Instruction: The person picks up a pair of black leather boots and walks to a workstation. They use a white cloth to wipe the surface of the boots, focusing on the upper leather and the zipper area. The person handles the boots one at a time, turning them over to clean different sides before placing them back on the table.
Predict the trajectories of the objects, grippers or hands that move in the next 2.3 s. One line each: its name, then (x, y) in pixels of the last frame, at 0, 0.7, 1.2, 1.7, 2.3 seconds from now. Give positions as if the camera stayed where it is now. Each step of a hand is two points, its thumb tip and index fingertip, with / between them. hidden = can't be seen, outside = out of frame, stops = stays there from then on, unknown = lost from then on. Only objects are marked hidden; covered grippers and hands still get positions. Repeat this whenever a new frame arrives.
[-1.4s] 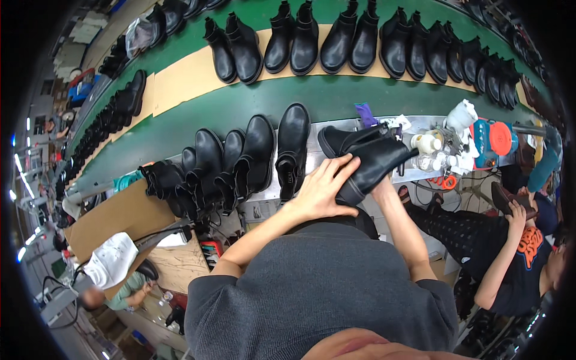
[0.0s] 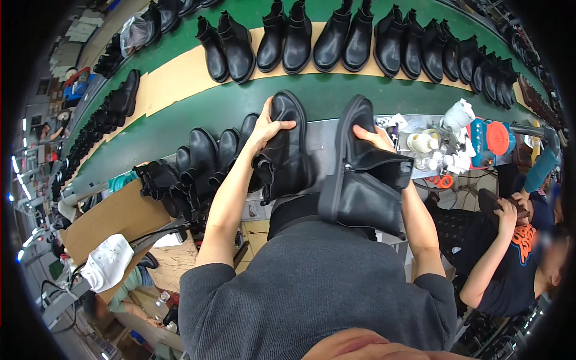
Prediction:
black leather ankle boot: (362, 171) (367, 151) (319, 148) (327, 153) (327, 153)
black leather ankle boot: (286, 148) (255, 154) (264, 164) (292, 177) (277, 177)
left hand: (293, 124)/(271, 97) (237, 107)/(259, 102) (230, 126)/(265, 116) (264, 149)/(291, 145) (248, 146)/(281, 142)
right hand: (355, 128)/(354, 127) (361, 97)/(333, 113) (311, 124)/(328, 110) (272, 102)/(271, 82) (320, 200)/(314, 191)

